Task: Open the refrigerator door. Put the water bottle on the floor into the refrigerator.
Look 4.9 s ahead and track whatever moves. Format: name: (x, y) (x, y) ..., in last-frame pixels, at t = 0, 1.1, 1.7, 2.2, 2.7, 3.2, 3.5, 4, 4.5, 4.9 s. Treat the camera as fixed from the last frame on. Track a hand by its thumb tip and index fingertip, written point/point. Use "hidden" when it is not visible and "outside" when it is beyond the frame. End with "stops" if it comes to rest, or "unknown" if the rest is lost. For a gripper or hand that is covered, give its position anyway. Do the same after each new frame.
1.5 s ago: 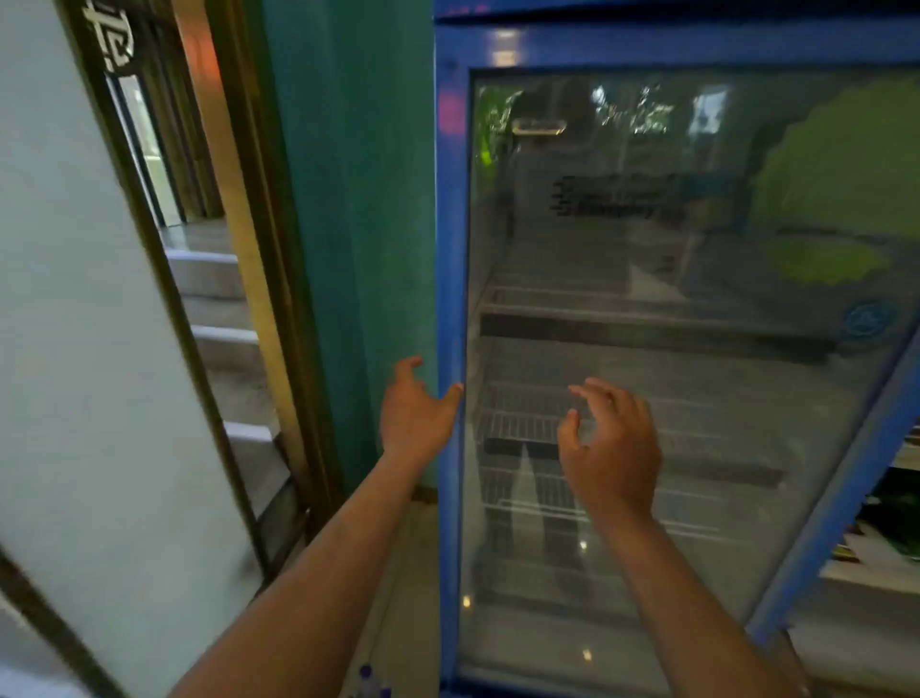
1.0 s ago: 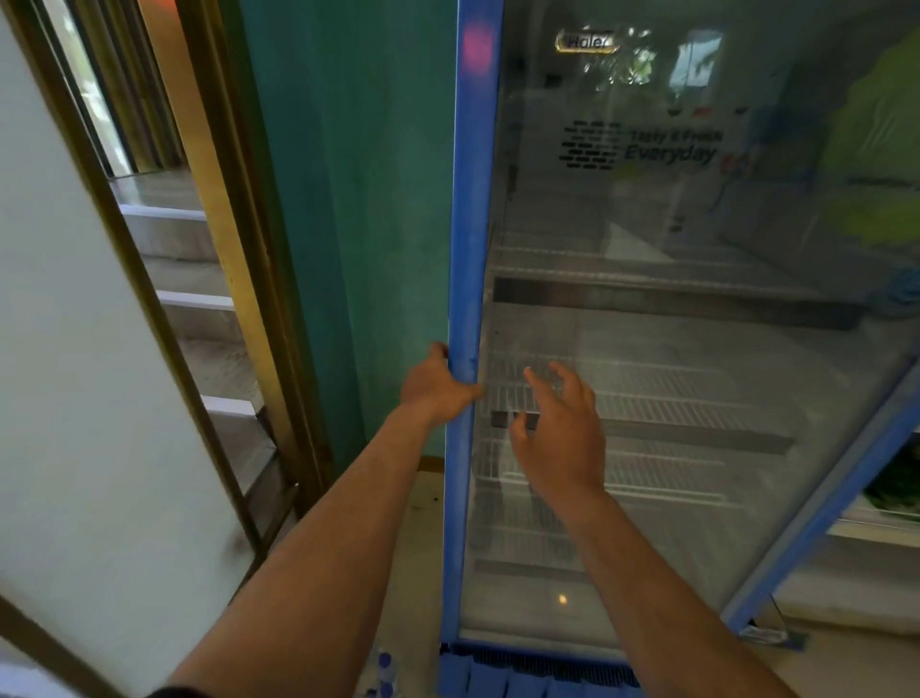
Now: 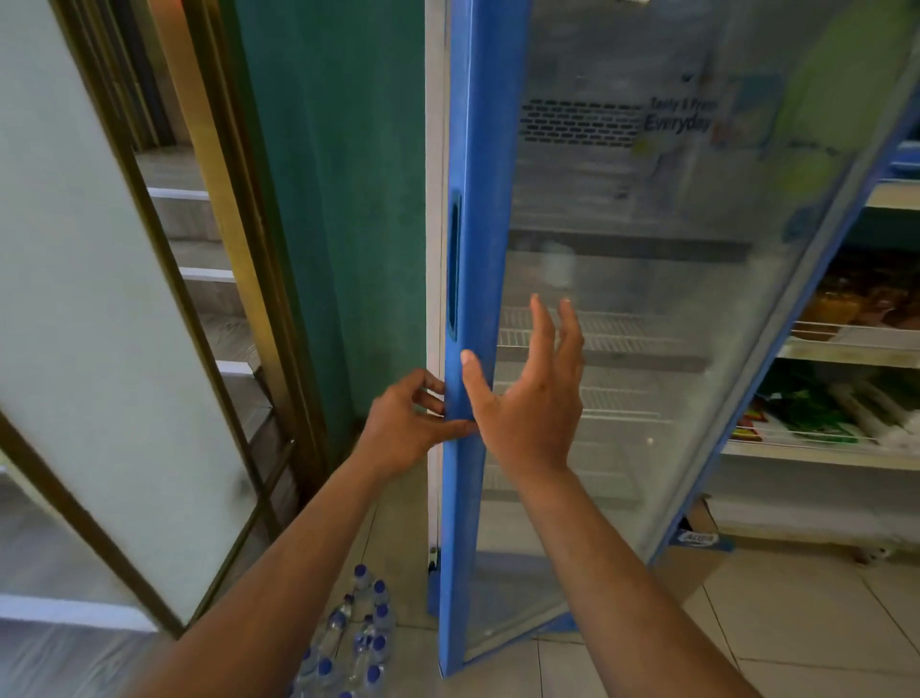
blue-framed glass refrigerator door: (618, 331) outside outside outside stops
small water bottle with blue cap: hidden hidden hidden hidden hidden (367, 669) (367, 669) (375, 679) (371, 680) (374, 633)
small water bottle with blue cap: hidden hidden hidden hidden hidden (373, 644) (373, 644) (373, 644) (384, 638) (408, 602)
left hand: (474, 428)/(445, 399) outside outside outside/(619, 598) (346, 665)/(313, 610) (349, 643)/(335, 618) (372, 648)/(350, 634) (387, 674)/(357, 668) (383, 674)/(361, 672) (388, 631)/(367, 614)
right hand: (470, 349)/(535, 300) outside outside outside/(812, 652) (431, 669)/(445, 611) (392, 637)/(398, 614) (395, 636)/(397, 618) (384, 657)/(379, 627) (387, 660)/(385, 634) (405, 625)/(420, 602)

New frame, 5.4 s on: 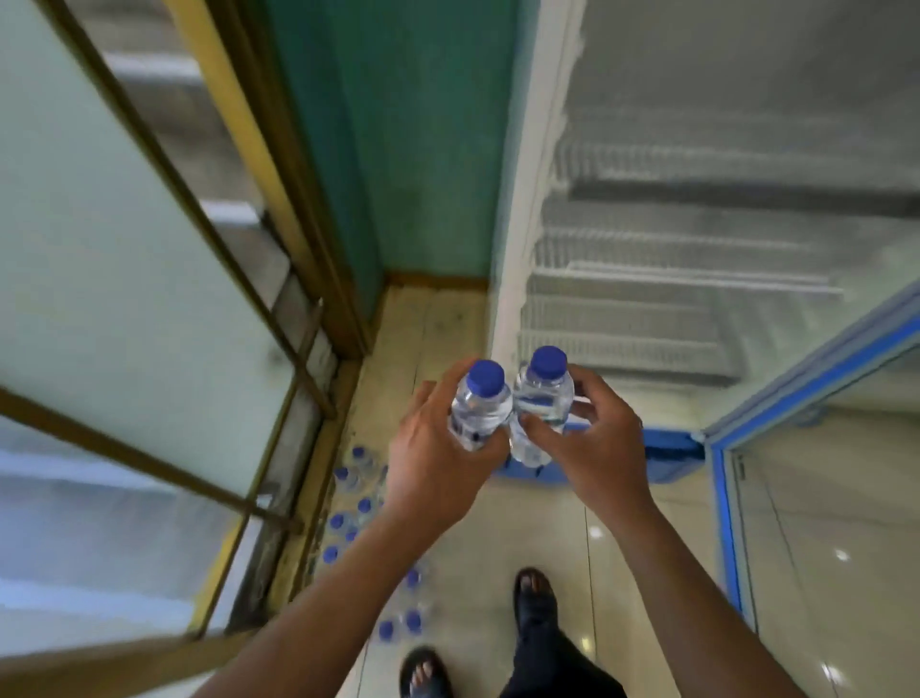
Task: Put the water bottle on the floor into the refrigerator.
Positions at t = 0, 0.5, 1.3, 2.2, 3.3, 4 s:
small water bottle with blue cap: (479, 412) (758, 32) outside outside outside outside
small water bottle with blue cap: (540, 406) outside outside outside outside outside
left hand: (508, 433)/(481, 369) (804, 43)/outside outside outside outside outside
right hand: (521, 417)/(546, 372) (814, 39)/outside outside outside outside outside

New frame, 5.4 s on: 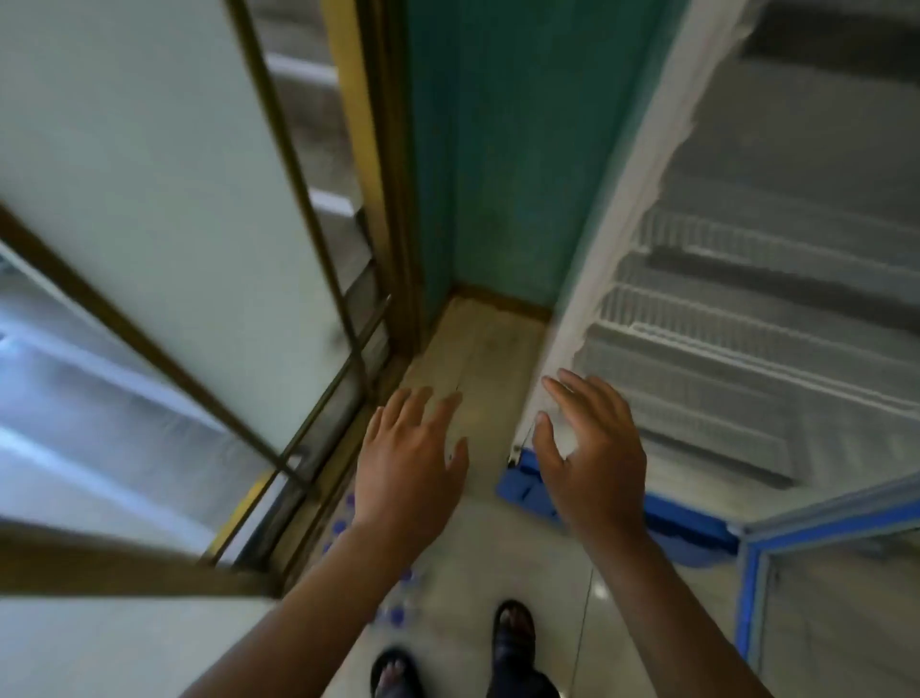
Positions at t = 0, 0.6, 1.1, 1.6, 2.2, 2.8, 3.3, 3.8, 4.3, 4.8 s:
small water bottle with blue cap: hidden (397, 574) (405, 583) (408, 583) (421, 521) (611, 284) outside outside outside outside
small water bottle with blue cap: hidden (399, 553) (408, 557) (416, 555) (470, 503) (752, 275) outside outside outside outside
left hand: (472, 435)/(459, 384) (405, 590)/(386, 573) (410, 592)/(396, 580) (410, 590)/(397, 577) (444, 533)/(418, 502) (664, 276)/(631, 230) outside outside outside outside
right hand: (546, 414)/(550, 381) (427, 567)/(424, 543) (408, 567)/(410, 539) (414, 568)/(414, 541) (456, 513)/(475, 490) (711, 264)/(807, 211) outside outside outside outside

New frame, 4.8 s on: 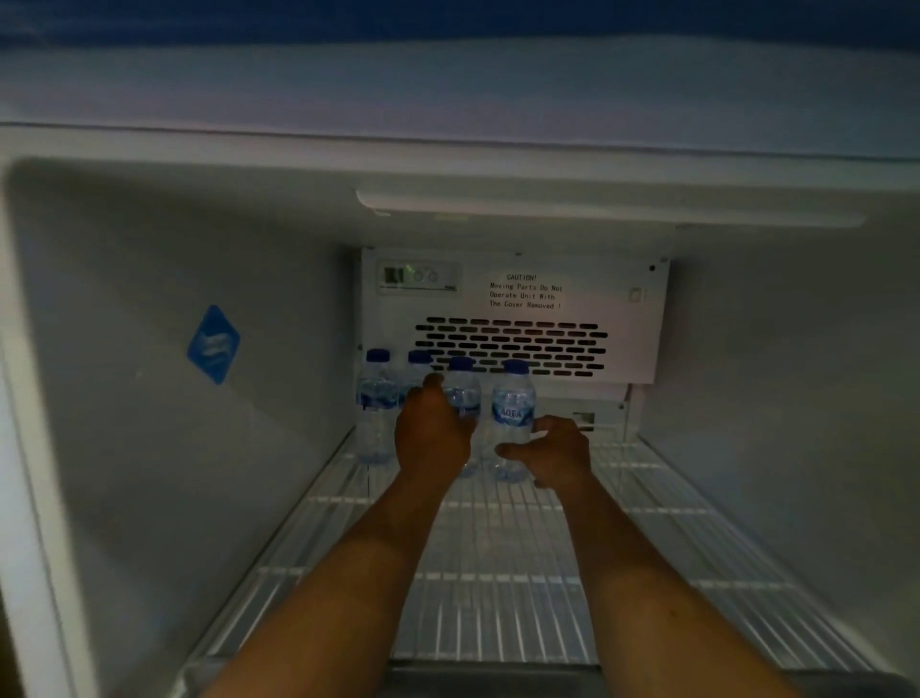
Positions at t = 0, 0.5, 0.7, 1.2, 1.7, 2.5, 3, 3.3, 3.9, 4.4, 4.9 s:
small water bottle with blue cap: (512, 420) (509, 413) (509, 411) (505, 410) (504, 400) stops
left hand: (474, 416)/(439, 375) (458, 447)/(433, 433) (456, 451)/(434, 439) (463, 451)/(439, 440) (473, 457)/(437, 441) outside unknown
right hand: (488, 451)/(522, 433) (491, 456)/(516, 447) (491, 450)/(516, 438) (487, 449)/(515, 434) (492, 448)/(524, 427) outside unknown

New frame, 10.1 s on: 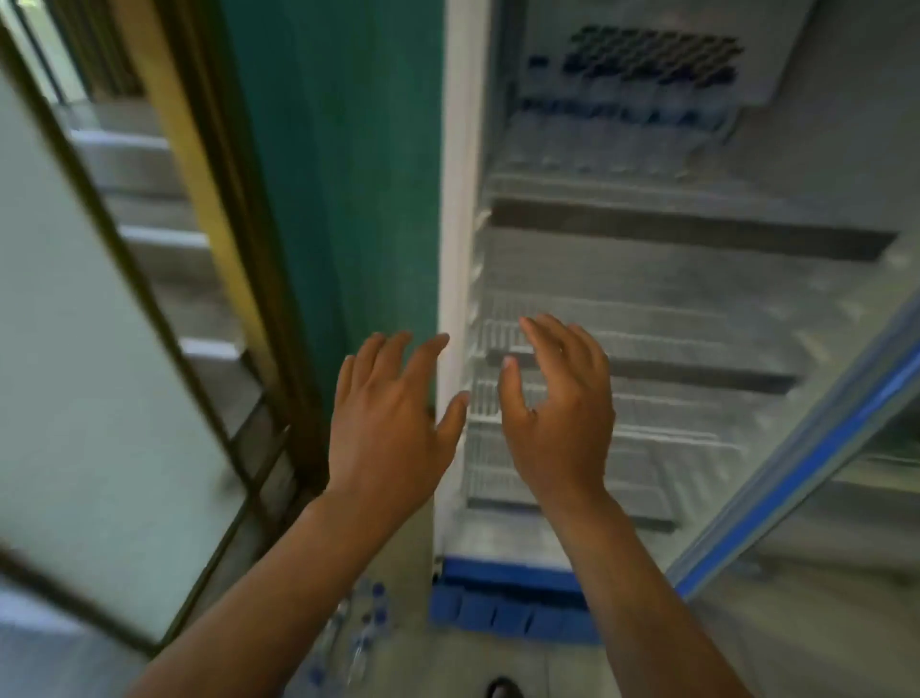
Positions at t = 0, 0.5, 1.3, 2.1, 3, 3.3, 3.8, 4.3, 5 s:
small water bottle with blue cap: hidden hidden outside outside (468, 415) (654, 218) (709, 85) (706, 107) (713, 115)
small water bottle with blue cap: hidden hidden outside outside (573, 440) (758, 258) (844, 96) (785, 127) (734, 137)
left hand: (465, 393)/(439, 335) outside outside outside (517, 432)/(475, 373) (708, 218)/(664, 188) (760, 64)/(721, 54) (743, 100)/(711, 72) (740, 111)/(717, 84)
right hand: (514, 360)/(526, 322) (299, 687)/(307, 642) outside outside (536, 454)/(568, 399) (715, 264)/(754, 221) (812, 78)/(851, 69) (768, 111)/(803, 113) (717, 133)/(732, 135)

